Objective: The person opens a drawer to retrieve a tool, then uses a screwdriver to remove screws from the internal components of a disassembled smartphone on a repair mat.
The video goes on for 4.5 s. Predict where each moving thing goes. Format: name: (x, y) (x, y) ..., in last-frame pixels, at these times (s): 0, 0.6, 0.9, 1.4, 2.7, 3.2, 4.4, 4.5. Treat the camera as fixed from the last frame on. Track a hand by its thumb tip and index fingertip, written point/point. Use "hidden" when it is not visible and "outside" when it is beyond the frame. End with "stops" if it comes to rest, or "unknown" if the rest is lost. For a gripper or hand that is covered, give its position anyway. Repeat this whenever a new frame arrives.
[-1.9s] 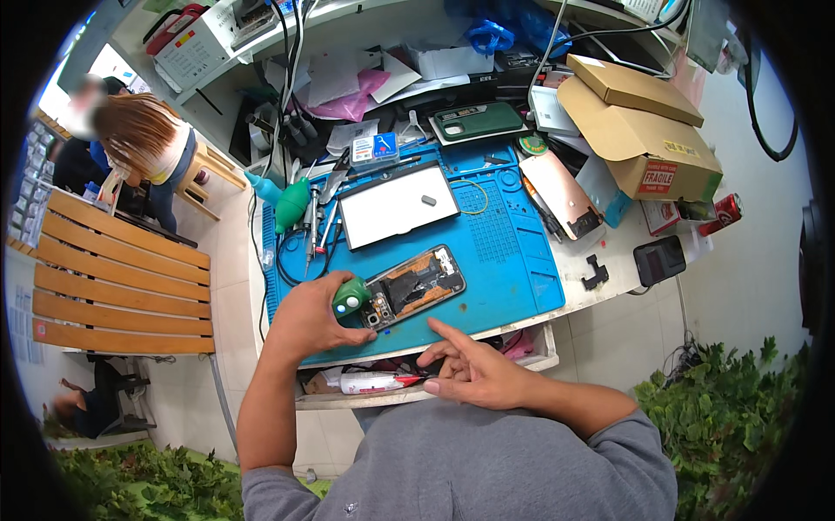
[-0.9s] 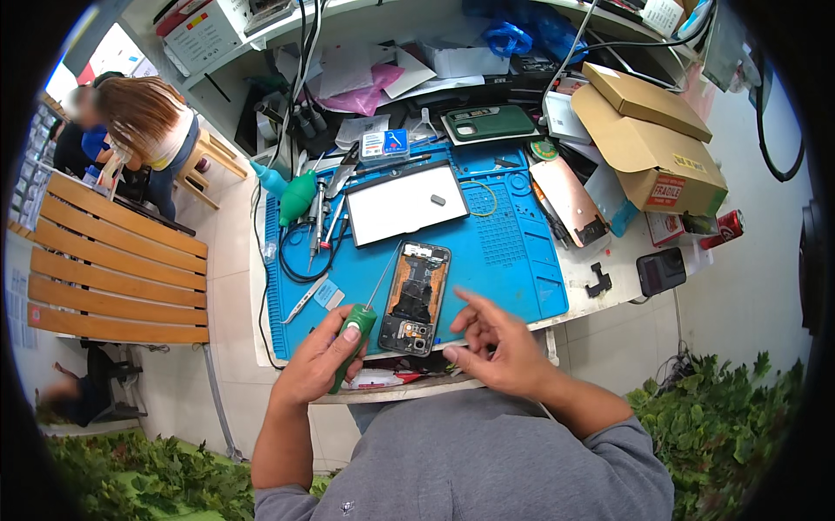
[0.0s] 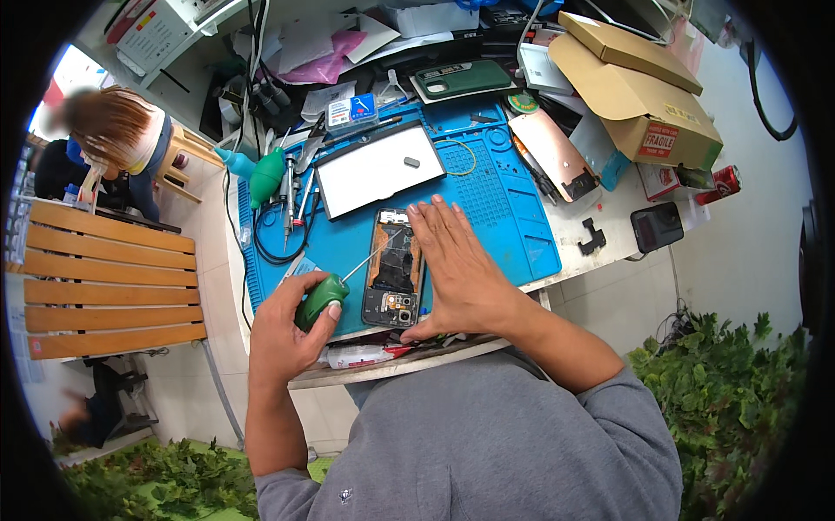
green squeeze bottle with needle tip: (322, 301) (325, 331) (334, 335) (326, 334) (331, 325) (338, 332) (362, 366) (364, 366)
left hand: (334, 307)/(323, 279) (336, 344)/(332, 311) (340, 353)/(340, 316) (331, 355)/(334, 319) (334, 344)/(342, 309) (341, 352)/(347, 315) (372, 379)/(360, 341) (373, 380)/(361, 342)
right hand: (405, 335)/(416, 208) (427, 319)/(409, 201) stops

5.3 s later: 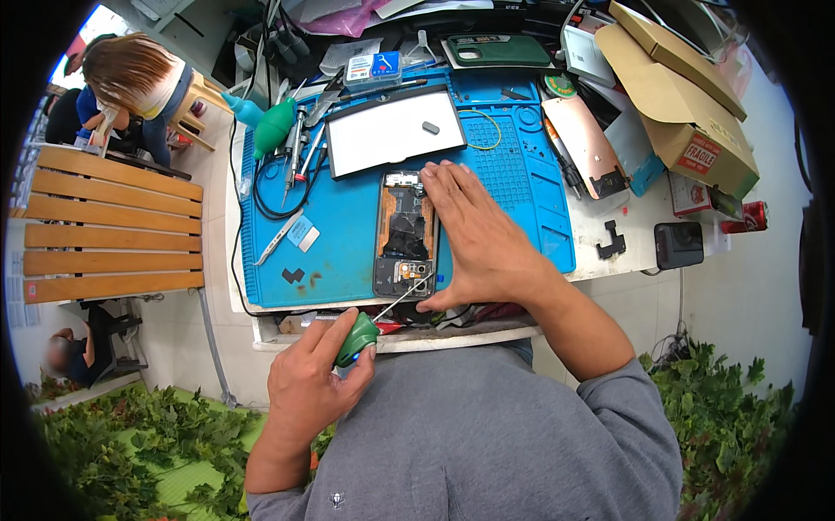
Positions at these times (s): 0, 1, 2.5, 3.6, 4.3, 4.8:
green squeeze bottle with needle tip: (357, 337) hidden (356, 332) (354, 324) (356, 317) (355, 312)

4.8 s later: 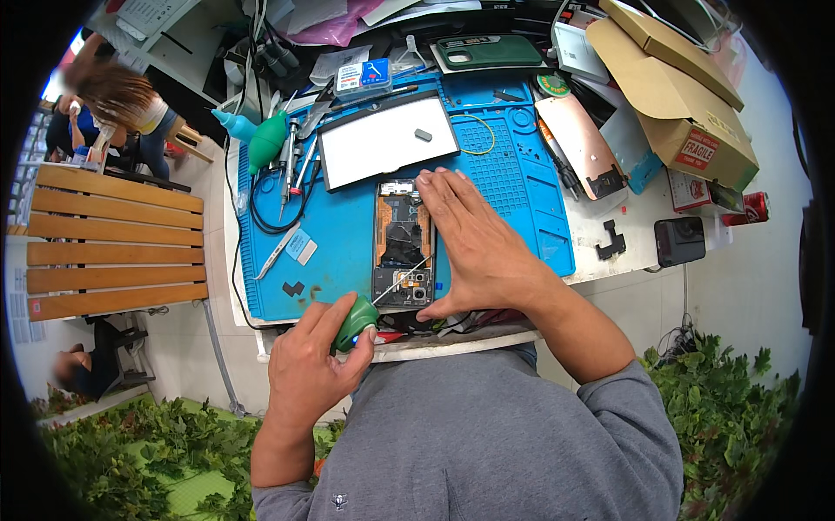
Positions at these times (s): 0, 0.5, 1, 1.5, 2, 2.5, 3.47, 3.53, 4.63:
green squeeze bottle with needle tip: (356, 323) (355, 322) (359, 321) (354, 315) (347, 354) (313, 306) (340, 298) (340, 298) (348, 295)
left hand: (366, 334)/(352, 298) (364, 333)/(350, 297) (371, 331)/(356, 294) (363, 325)/(350, 288) (352, 374)/(361, 330) (327, 321)/(322, 279) (353, 309)/(345, 274) stops
right hand: (424, 311)/(423, 176) (426, 312)/(425, 176) (424, 313)/(423, 176) (421, 300)/(429, 176) (468, 339)/(479, 333) (516, 343)/(515, 337) (433, 316)/(438, 266) stops

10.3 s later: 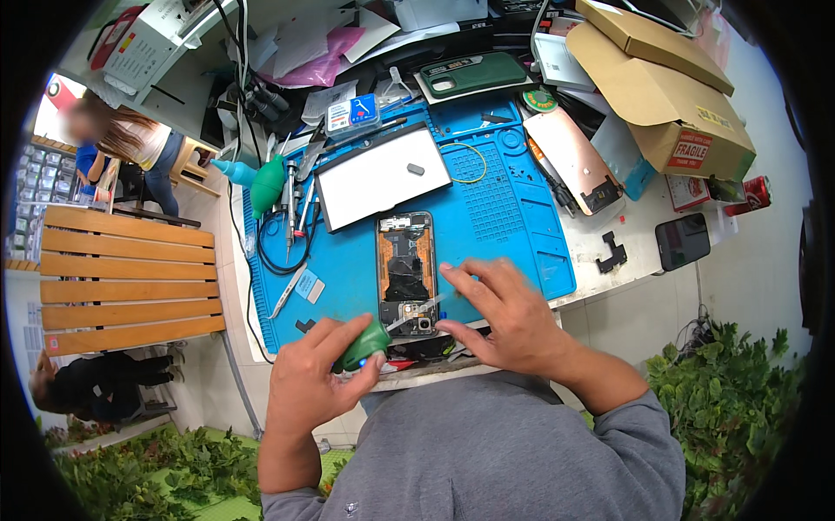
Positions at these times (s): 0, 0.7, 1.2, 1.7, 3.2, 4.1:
green squeeze bottle with needle tip: (363, 344) (322, 320) (351, 318) (357, 313) (357, 302) (359, 296)
left hand: (379, 357)/(369, 317) (340, 333)/(328, 295) (364, 327)/(352, 291) (366, 323)/(354, 287) (372, 311)/(356, 277) (374, 304)/(357, 270)
right hand: (443, 324)/(447, 284) (518, 361)/(530, 357) (512, 354)/(516, 349) (511, 351)/(514, 346) (474, 349)/(468, 330) (480, 325)/(469, 299)

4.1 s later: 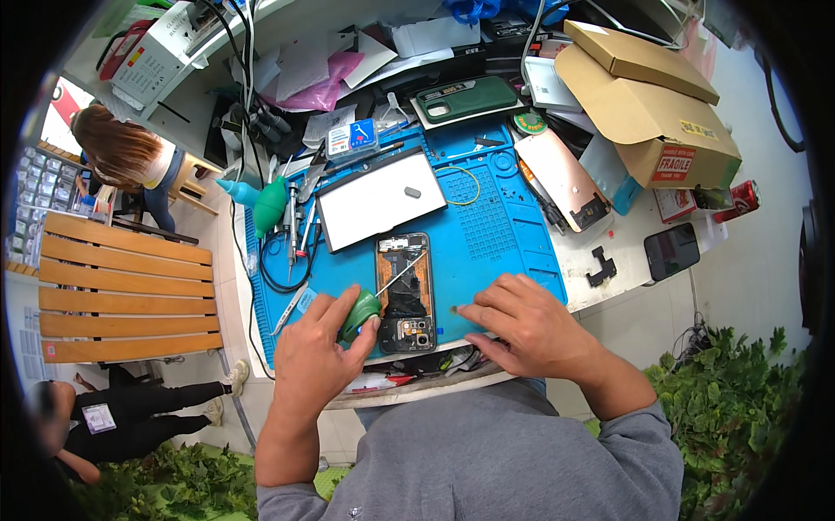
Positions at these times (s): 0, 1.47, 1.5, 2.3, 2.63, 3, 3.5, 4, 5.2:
green squeeze bottle with needle tip: (359, 314) (364, 306) (363, 306) (369, 351) (379, 386) (337, 354) (345, 323) (359, 311) (363, 307)
left hand: (374, 321)/(357, 289) (376, 314)/(359, 285) (376, 313)/(359, 284) (383, 366)/(376, 326) (387, 403)/(394, 365) (354, 367)/(349, 331) (361, 327)/(344, 296) (373, 316)/(356, 285) (376, 313)/(359, 283)
right hand: (476, 340)/(465, 316) (466, 328)/(457, 300) unknown

